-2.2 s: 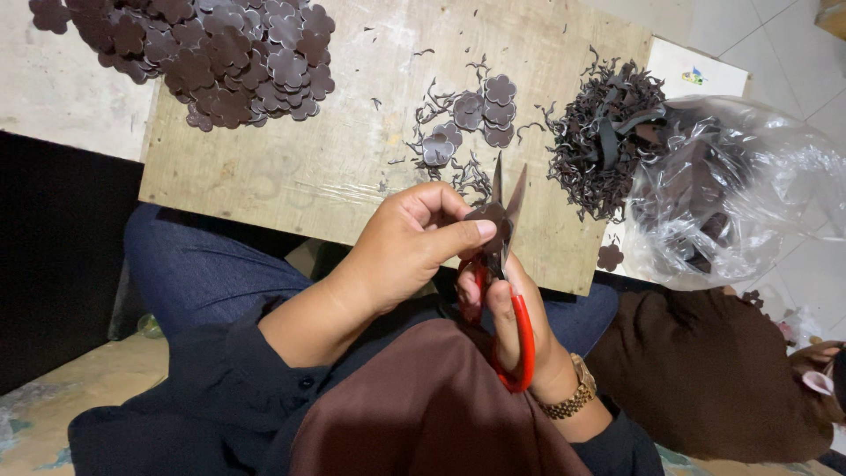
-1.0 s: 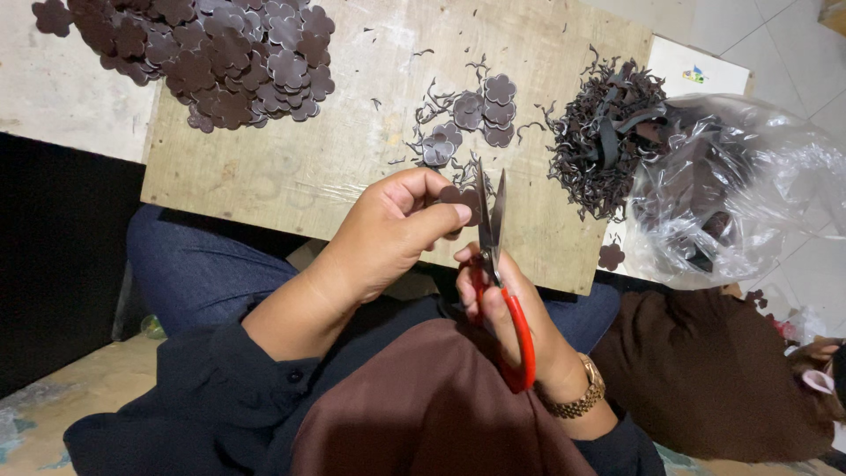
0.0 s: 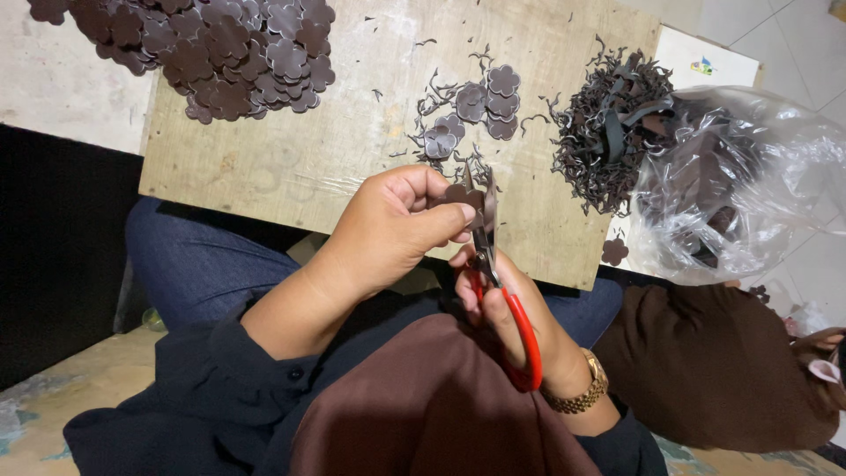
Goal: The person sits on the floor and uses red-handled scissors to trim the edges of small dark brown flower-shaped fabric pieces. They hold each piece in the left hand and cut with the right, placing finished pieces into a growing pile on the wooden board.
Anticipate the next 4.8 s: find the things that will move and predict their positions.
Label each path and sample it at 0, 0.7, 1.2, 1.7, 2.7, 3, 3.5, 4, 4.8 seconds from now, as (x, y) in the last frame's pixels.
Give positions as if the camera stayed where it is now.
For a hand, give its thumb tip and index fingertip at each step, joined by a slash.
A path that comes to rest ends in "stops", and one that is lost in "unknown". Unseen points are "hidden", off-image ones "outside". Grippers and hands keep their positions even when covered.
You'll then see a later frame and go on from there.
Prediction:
dark brown flower-shaped fabric piece: (464, 204) (458, 202) (456, 203) (457, 203) (475, 222) (471, 223) (476, 218) (465, 216) (466, 216)
left hand: (464, 213)/(462, 213) (468, 211)/(461, 191) (462, 213)/(445, 183) (459, 213)/(447, 188) (475, 224)/(465, 214) (473, 225)/(468, 217) (473, 221)/(467, 214) (467, 218)/(462, 213) (471, 230)/(463, 213)
right hand: (494, 293)/(452, 258) (498, 293)/(455, 255) (497, 289)/(455, 267) (495, 294)/(452, 262) (501, 307)/(451, 259) (501, 309)/(450, 260) (504, 309)/(446, 259) (499, 297)/(452, 264) (493, 313)/(454, 267)

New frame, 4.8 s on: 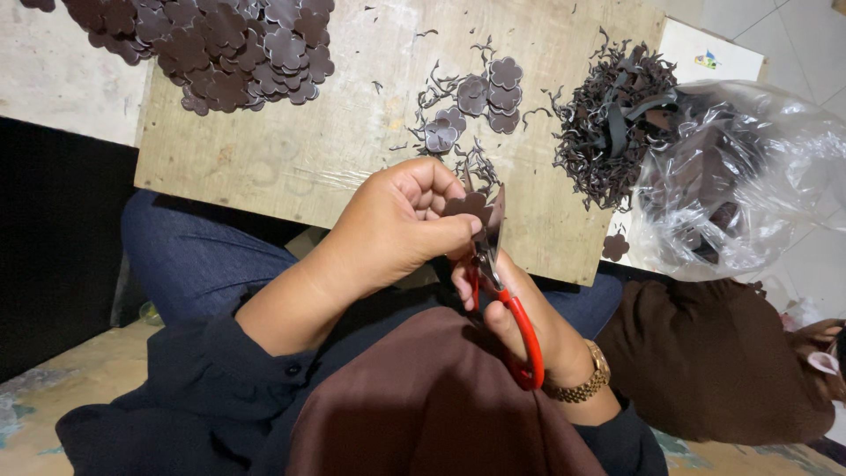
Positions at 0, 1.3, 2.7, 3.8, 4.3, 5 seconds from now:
red-handled scissors: (489, 275) (496, 268) (497, 253) (542, 227) (559, 219) (553, 215)
dark brown flower-shaped fabric piece: (468, 212) (480, 221) (462, 194) (445, 188) outside hidden
left hand: (473, 225)/(464, 208) (478, 224)/(469, 224) (463, 209)/(465, 206) (442, 191)/(450, 197) (252, 3)/(233, 2) (448, 149)/(426, 102)
right hand: (494, 309)/(455, 262) (503, 281)/(458, 262) (493, 268)/(467, 236) (543, 223)/(520, 213) (575, 206)/(536, 196) (559, 205)/(527, 198)

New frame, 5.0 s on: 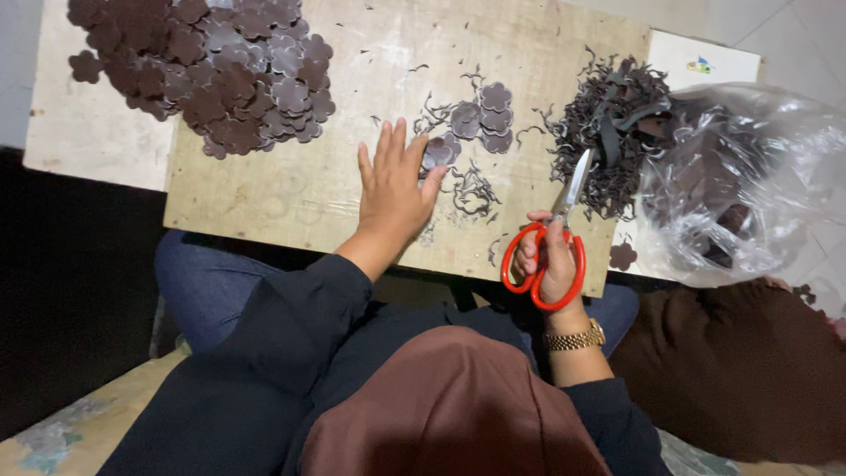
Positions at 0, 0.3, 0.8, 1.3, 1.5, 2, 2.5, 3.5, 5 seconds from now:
red-handled scissors: (555, 227) (555, 228) (555, 228) (501, 237) (524, 235) (533, 245) (562, 257) (516, 264) (500, 275)
dark brown fabric piece with white flower outline: (436, 155) (438, 169) (443, 184) (441, 160) (451, 169) (427, 208) (392, 223) (448, 227) (466, 202)
left hand: (446, 171)/(423, 128) (432, 175)/(432, 163) (449, 201)/(439, 169) (432, 171)/(431, 155) (437, 184)/(435, 148) (420, 190)/(447, 179) (381, 149)/(487, 166) (449, 211)/(466, 193) (464, 209)/(451, 202)
right hand: (561, 217)/(529, 212) (558, 219)/(528, 215) (558, 215)/(528, 212) (479, 258)/(500, 214) (490, 251)/(514, 204) (503, 268)/(515, 226) (522, 279)/(545, 225) (486, 287)/(512, 234) (502, 292)/(470, 245)

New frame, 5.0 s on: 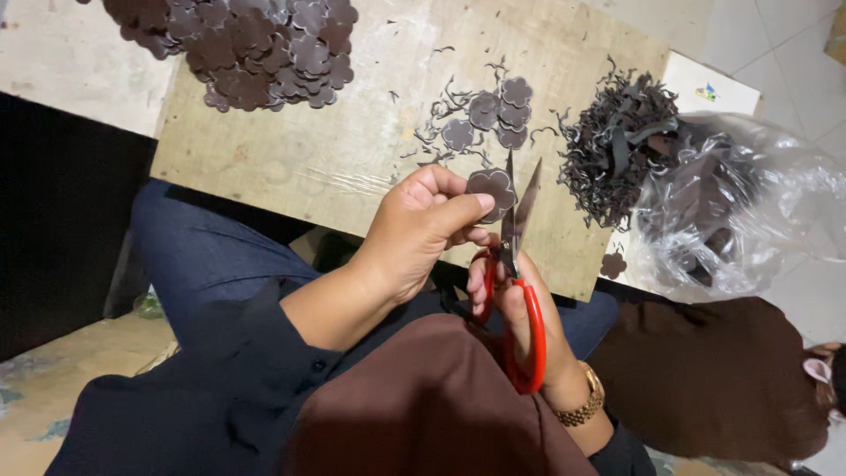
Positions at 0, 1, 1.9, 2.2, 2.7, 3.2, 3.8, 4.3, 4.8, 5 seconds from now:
red-handled scissors: (510, 271) (517, 271) (512, 271) (510, 271) (504, 276) (499, 276) (494, 275) stops
dark brown fabric piece with white flower outline: (489, 194) (500, 201) (491, 201) (488, 200) (477, 209) (472, 213) (469, 212) (473, 218) (474, 217) (477, 228)
left hand: (482, 201)/(467, 192) (493, 210)/(475, 200) (486, 201)/(469, 196) (483, 201)/(468, 190) (480, 216)/(468, 181) (477, 220)/(462, 184) (470, 217)/(454, 173) (475, 224)/(458, 178) (474, 221)/(459, 184) (478, 233)/(467, 197)
right hand: (516, 288)/(480, 238) (518, 284)/(481, 250) (511, 284)/(480, 262) (508, 287)/(479, 264) (505, 300)/(471, 265) (500, 299)/(469, 269) (494, 297)/(467, 278) (502, 305)/(464, 276) (502, 298)/(465, 271) (504, 310)/(460, 270)

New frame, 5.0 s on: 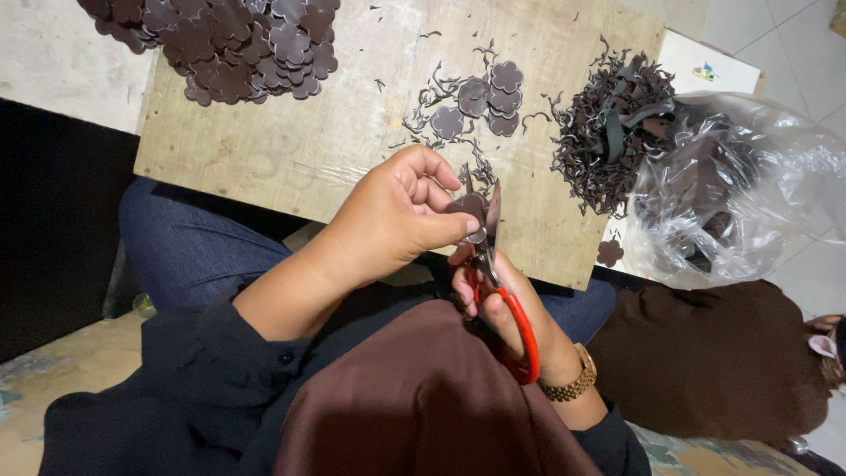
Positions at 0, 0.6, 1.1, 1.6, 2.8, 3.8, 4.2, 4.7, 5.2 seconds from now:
dark brown fabric piece with white flower outline: (467, 218) (480, 234) (490, 226) (491, 226) (472, 217) (452, 200) (454, 200) (460, 202) (461, 202)
left hand: (467, 223)/(455, 186) (481, 231)/(477, 227) (486, 225)/(481, 224) (490, 224)/(482, 223) (476, 209)/(477, 207) (464, 195)/(465, 197) stops
right hand: (494, 301)/(452, 261) (508, 305)/(455, 248) (509, 296)/(462, 234) (509, 283)/(462, 236) (498, 279)/(465, 262) (497, 267)/(458, 274) (495, 276)/(460, 286) (498, 277)/(466, 290) (500, 283)/(463, 287)

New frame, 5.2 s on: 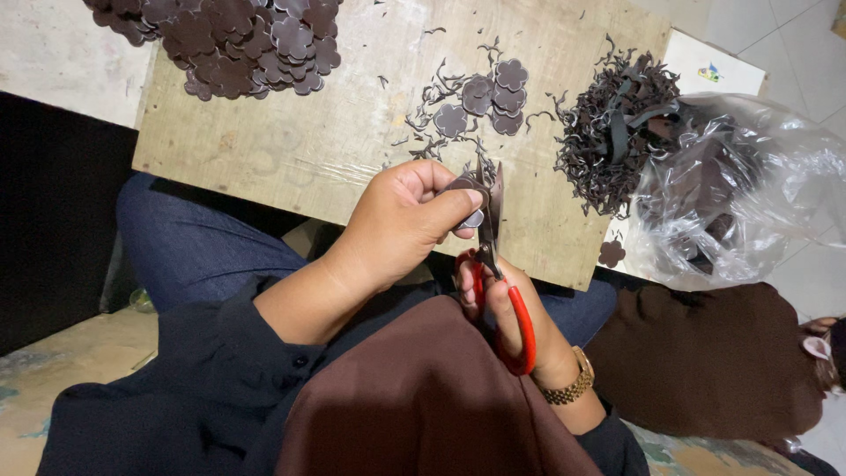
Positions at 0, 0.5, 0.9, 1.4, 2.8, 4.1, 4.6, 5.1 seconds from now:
dark brown fabric piece with white flower outline: (465, 202) (463, 202) (455, 192) (457, 187) (463, 185) (459, 186) (458, 196) (458, 199)
left hand: (473, 196)/(469, 202) (472, 196)/(469, 202) (467, 195)/(465, 185) (472, 189)/(466, 176) (473, 190)/(467, 171) (467, 199)/(453, 151) (464, 208)/(452, 158) (462, 208)/(450, 165)
right hand: (504, 285)/(465, 287) (501, 279)/(472, 295) (500, 277)/(477, 296) (495, 280)/(469, 293) (497, 269)/(472, 287) (495, 281)/(469, 296) (496, 287)/(469, 295) (492, 287)/(466, 295)

